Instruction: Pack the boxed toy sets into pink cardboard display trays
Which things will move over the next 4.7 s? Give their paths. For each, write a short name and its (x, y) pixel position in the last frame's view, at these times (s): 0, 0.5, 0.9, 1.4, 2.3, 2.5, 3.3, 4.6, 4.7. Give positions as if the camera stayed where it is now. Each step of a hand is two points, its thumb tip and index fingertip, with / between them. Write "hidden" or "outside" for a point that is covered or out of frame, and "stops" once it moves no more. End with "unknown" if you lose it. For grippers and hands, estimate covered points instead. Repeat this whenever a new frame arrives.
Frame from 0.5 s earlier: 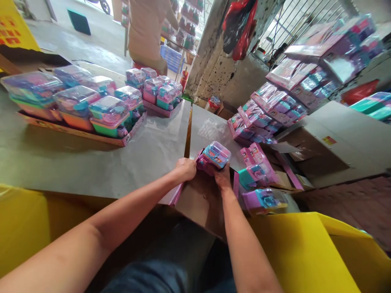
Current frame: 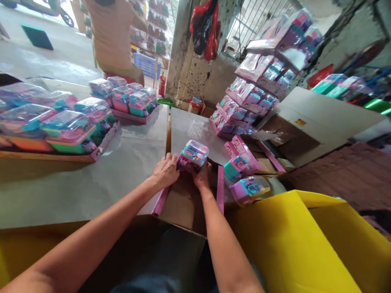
pink cardboard display tray: (189, 199) (193, 196) (191, 191) (193, 195) (193, 195) (193, 195) (193, 195) (204, 190) (205, 189)
purple toy box with clear lid: (249, 190) (249, 190) (249, 190) (252, 188) (221, 169) (220, 168) (217, 162) (219, 156) (218, 155)
left hand: (179, 168)/(178, 158) (201, 157)/(210, 149) (201, 158)/(209, 148) (201, 159)/(208, 146) (200, 156)/(209, 148) (200, 154)/(209, 147) (201, 156)/(209, 148) (210, 152)/(209, 146) (210, 152)/(209, 146)
right hand: (187, 165)/(202, 157) (204, 167)/(206, 161) (217, 177)/(217, 176) (254, 178)/(275, 174) (232, 165)/(242, 164) unknown

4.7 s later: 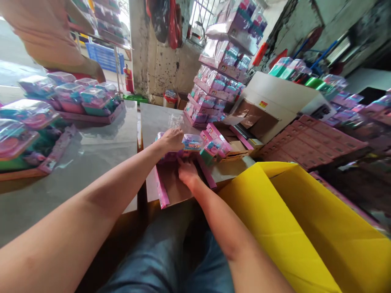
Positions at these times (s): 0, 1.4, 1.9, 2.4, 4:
pink cardboard display tray: (182, 179) (171, 180) (172, 181) (173, 182) (172, 177)
purple toy box with clear lid: (170, 146) (160, 142) (157, 142) (159, 143) (166, 145)
purple toy box with clear lid: (192, 145) (186, 150) (185, 151) (187, 151) (190, 147)
left hand: (182, 143)/(182, 137) (188, 155)/(193, 139) (192, 156)/(194, 139) (193, 156)/(194, 139) (183, 197)/(189, 183)
right hand: (181, 170)/(179, 170) (197, 170)/(197, 172) unknown

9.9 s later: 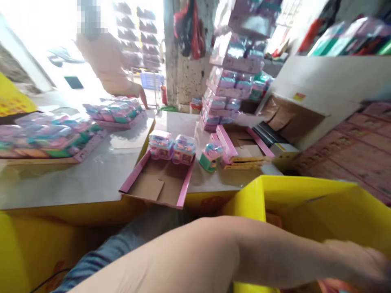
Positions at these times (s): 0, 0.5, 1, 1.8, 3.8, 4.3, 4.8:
pink cardboard display tray: (161, 177) (161, 177) (161, 177) (160, 181) (152, 175) stops
coral-pink toy box with clear lid: hidden hidden (158, 160) (152, 161) (148, 160) stops
coral-pink toy box with clear lid: hidden hidden (108, 147) (120, 154) (179, 166) stops

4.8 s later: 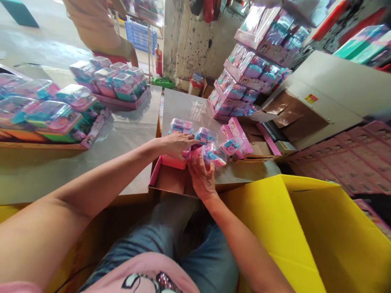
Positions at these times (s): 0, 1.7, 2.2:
right hand: (195, 172)/(187, 161) (192, 165)/(190, 162) (195, 151)/(200, 140)

